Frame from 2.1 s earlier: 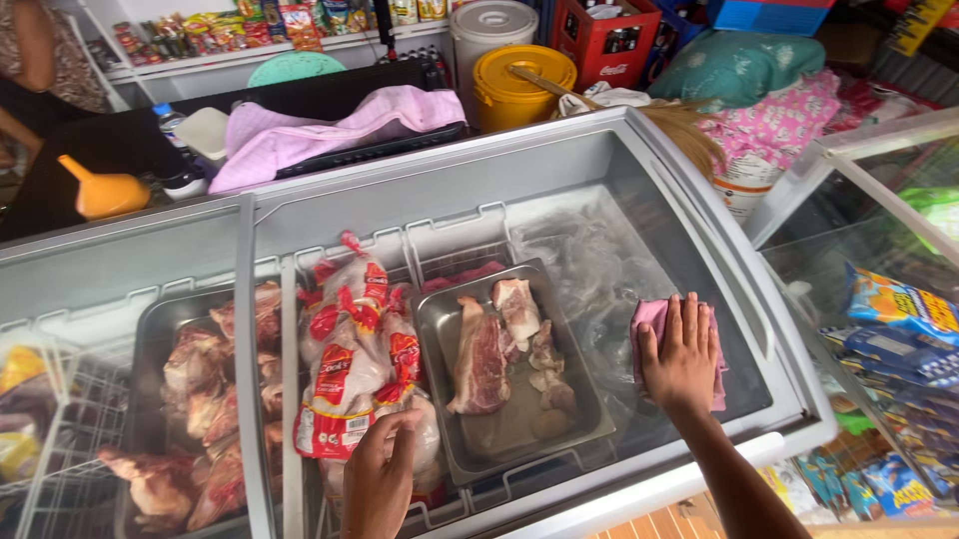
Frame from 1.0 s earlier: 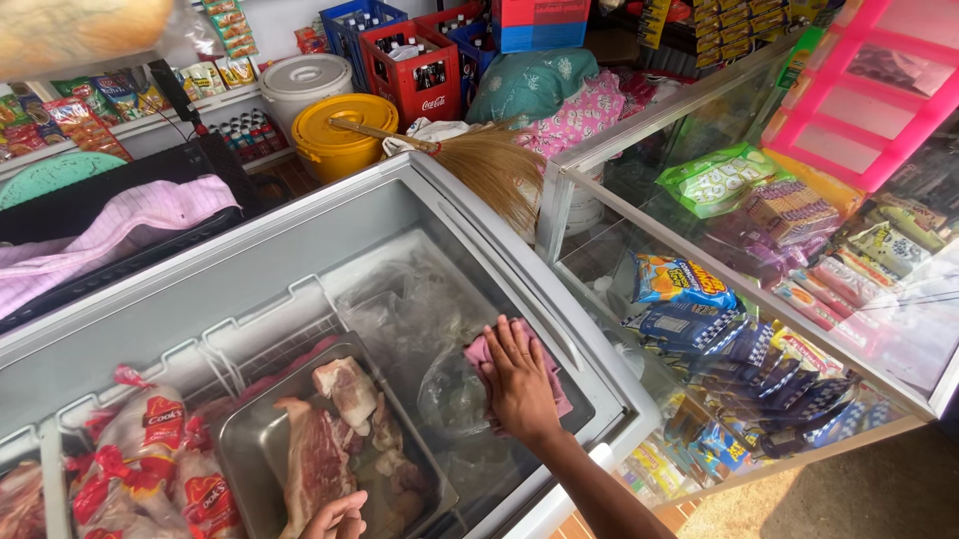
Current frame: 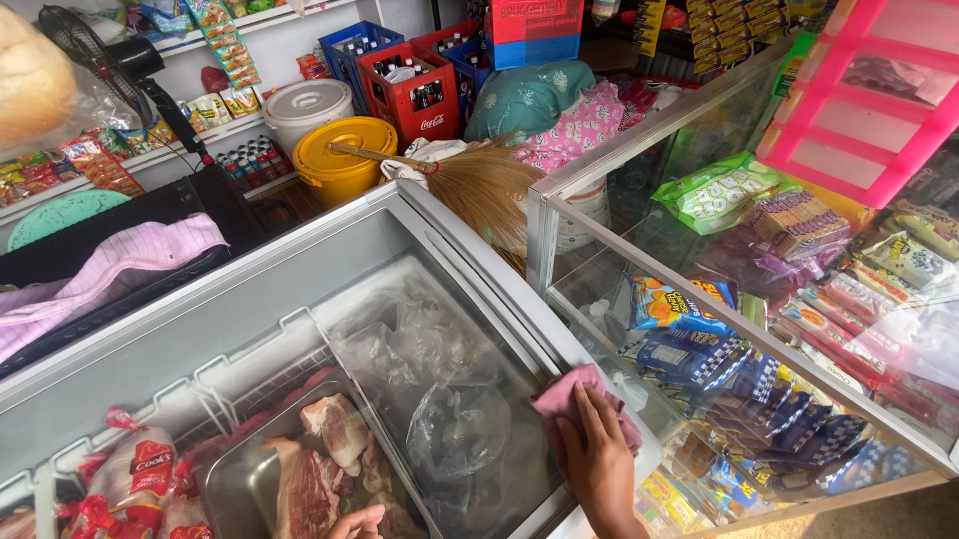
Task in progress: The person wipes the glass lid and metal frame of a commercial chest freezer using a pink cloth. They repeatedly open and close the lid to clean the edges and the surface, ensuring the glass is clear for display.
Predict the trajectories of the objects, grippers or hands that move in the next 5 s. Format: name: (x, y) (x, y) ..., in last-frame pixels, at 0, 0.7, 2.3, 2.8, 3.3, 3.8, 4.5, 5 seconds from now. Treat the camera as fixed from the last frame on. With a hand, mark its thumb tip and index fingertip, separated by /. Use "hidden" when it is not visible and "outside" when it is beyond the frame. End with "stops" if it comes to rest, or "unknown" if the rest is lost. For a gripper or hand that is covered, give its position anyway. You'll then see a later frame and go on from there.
small pink cleaning cloth: (581, 404) (527, 344) (413, 183) (415, 150) (358, 268) (304, 362) (170, 509) outside
left hand: (384, 514)/(388, 487) (331, 497)/(332, 484) unknown
right hand: (560, 420)/(580, 387) (505, 355)/(515, 321) (398, 176)/(394, 166) (418, 118)/(404, 125) (352, 284)/(342, 251) (294, 386)/(279, 340) outside/(143, 485) outside

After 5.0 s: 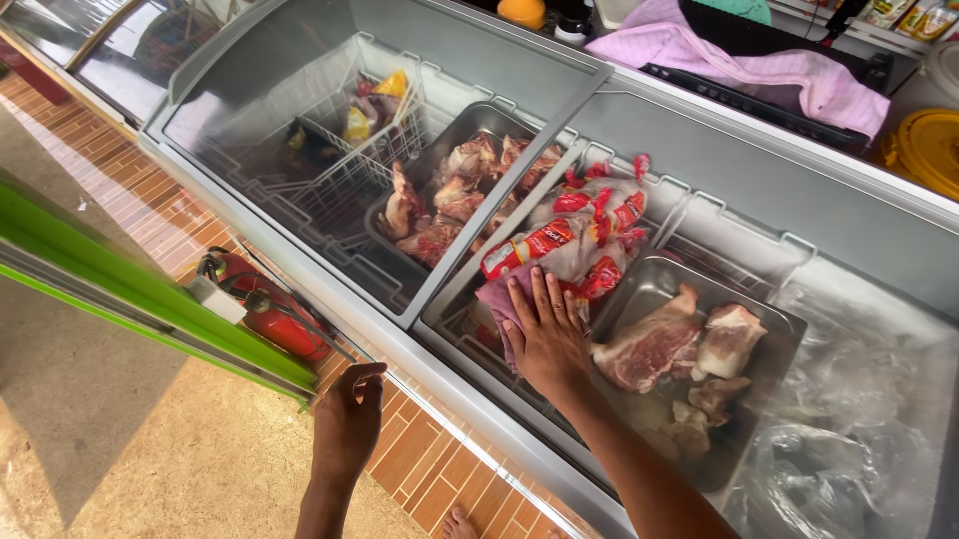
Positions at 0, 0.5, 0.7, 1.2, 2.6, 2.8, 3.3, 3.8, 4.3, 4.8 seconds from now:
small pink cleaning cloth: (518, 307) (386, 335) (360, 323) (293, 266) (383, 146) (310, 209) (431, 146) (363, 189) (383, 133) (342, 123)
left hand: (374, 376)/(380, 365) (274, 391)/(288, 383) (255, 395)/(269, 387) (217, 338)/(230, 333) (281, 142)/(292, 145) (288, 134)/(299, 137) (295, 135)/(309, 139) (315, 129)/(328, 131) (293, 135)/(304, 135) (243, 137)/(253, 136)
right hand: (506, 323)/(513, 280) (385, 361)/(377, 318) (357, 351)/(351, 306) (286, 287)/(283, 250) (369, 160)/(393, 131) (284, 228)/(297, 191) (416, 153)/(447, 132) (346, 211)/(357, 169) (363, 142)/(389, 122) (326, 136)/(340, 109)

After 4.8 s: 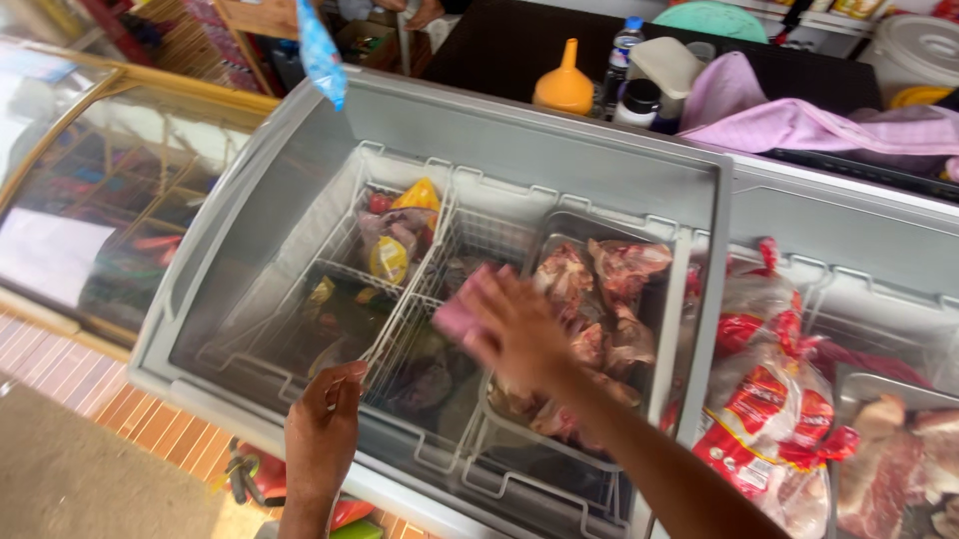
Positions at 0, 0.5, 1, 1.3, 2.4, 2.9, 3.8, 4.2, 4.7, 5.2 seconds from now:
small pink cleaning cloth: (479, 308) (387, 423) (400, 303) (349, 426) (364, 382) (367, 327) (297, 366) (213, 397) (152, 365) (191, 337)
left hand: (352, 380)/(357, 366) (297, 433)/(306, 419) (248, 491)/(255, 472) (242, 503)/(251, 484) (221, 538)/(231, 517) (215, 513)/(225, 492) (186, 455)/(191, 438) (168, 452)/(162, 437) (186, 465)/(167, 450) (166, 461)/(152, 445)
right hand: (467, 336)/(464, 286) (369, 450)/(357, 396) (371, 326)/(373, 280) (331, 461)/(319, 414) (347, 420)/(333, 375) (339, 350)/(341, 303) (278, 396)/(265, 358) (197, 431)/(173, 407) (134, 396)/(111, 374) (176, 366)/(165, 332)

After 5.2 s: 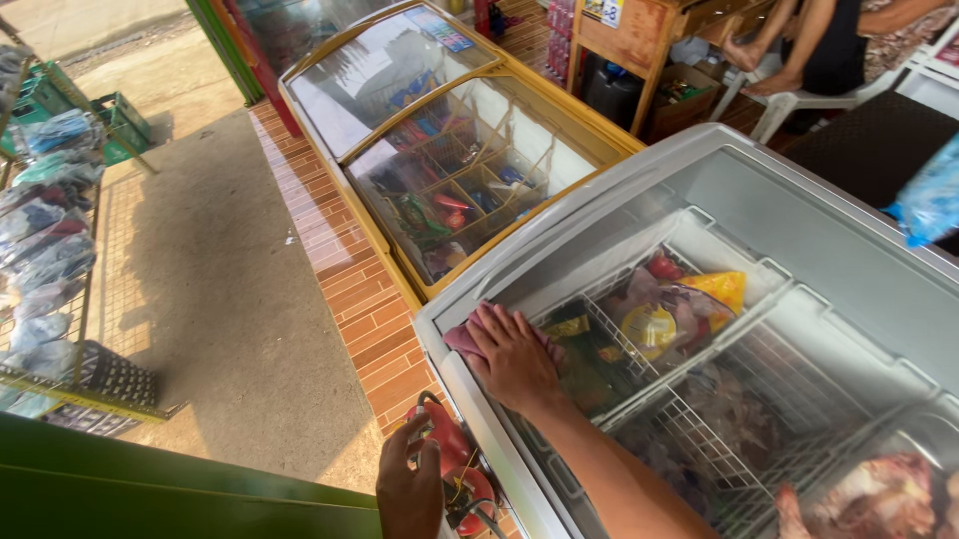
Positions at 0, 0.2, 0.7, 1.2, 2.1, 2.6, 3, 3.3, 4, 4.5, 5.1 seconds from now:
small pink cleaning cloth: (491, 337) (601, 324) (685, 492) outside outside outside outside outside outside outside outside
left hand: (430, 442)/(423, 416) (430, 453)/(425, 425) (556, 499)/(555, 464) outside outside outside outside/(833, 530) (793, 534)/(794, 501) (774, 500)/(778, 471) (699, 524)/(696, 489) outside
right hand: (470, 358)/(473, 320) (579, 342)/(592, 301) (642, 506)/(661, 443) outside outside outside outside outside outside outside outside

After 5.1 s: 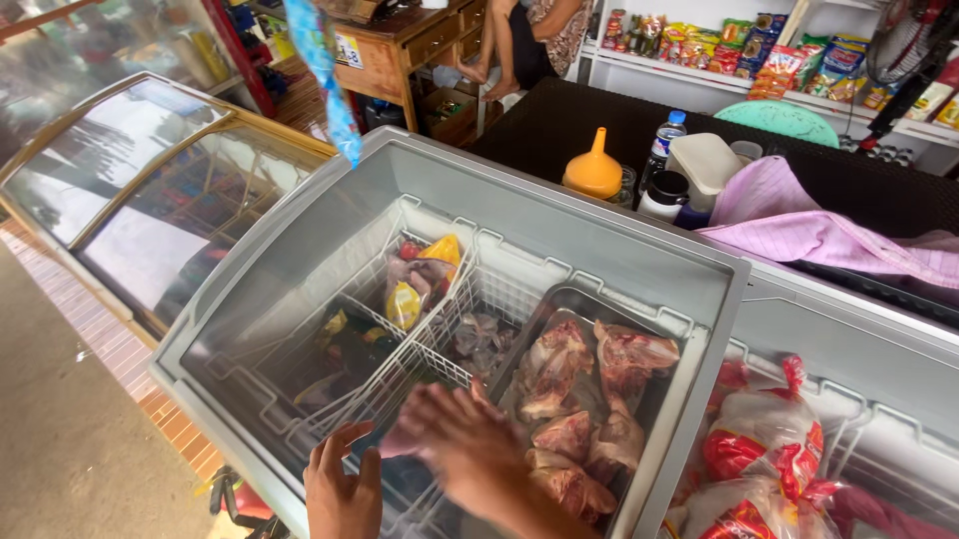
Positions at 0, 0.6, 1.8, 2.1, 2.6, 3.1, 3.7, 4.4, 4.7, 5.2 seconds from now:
small pink cleaning cloth: (430, 428) (400, 464) (266, 359) (192, 359) (280, 236) (172, 345) (310, 295) (449, 324) (654, 257) (483, 263)
left hand: (370, 451)/(365, 426) (307, 528)/(300, 500) (213, 414)/(214, 399) (195, 396)/(197, 382) (164, 400)/(164, 389) (174, 414)/(165, 398) (223, 389)/(221, 372) (373, 331)/(377, 313) (382, 343)/(381, 325) (393, 328)/(393, 310)
right hand: (442, 440)/(409, 406) (402, 475)/(390, 443) (256, 389)/(260, 343) (188, 391)/(179, 349) (263, 247)/(273, 223) (170, 363)/(164, 337) (306, 313)/(305, 284) (436, 352)/(446, 309) (634, 262)/(651, 242) (474, 281)/(481, 247)

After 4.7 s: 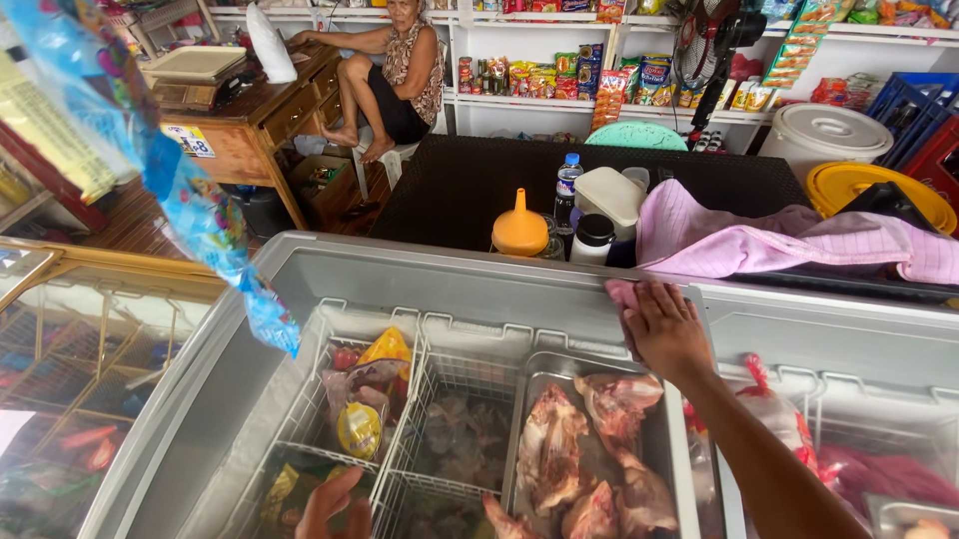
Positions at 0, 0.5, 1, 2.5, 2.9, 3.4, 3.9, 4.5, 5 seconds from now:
small pink cleaning cloth: (638, 307) (471, 372) (449, 327) (669, 406) outside (704, 405) (595, 482) (534, 419) outside
left hand: (363, 500)/(352, 476) (370, 473)/(362, 450) (329, 526)/(320, 506) outside/(379, 525) (471, 524)/(466, 495) outside outside outside outside
right hand: (623, 317)/(628, 291) (470, 398)/(462, 353) (439, 344)/(447, 308) (656, 424)/(664, 387) outside (696, 417)/(697, 379) (597, 522)/(577, 463) (525, 440)/(529, 390) outside

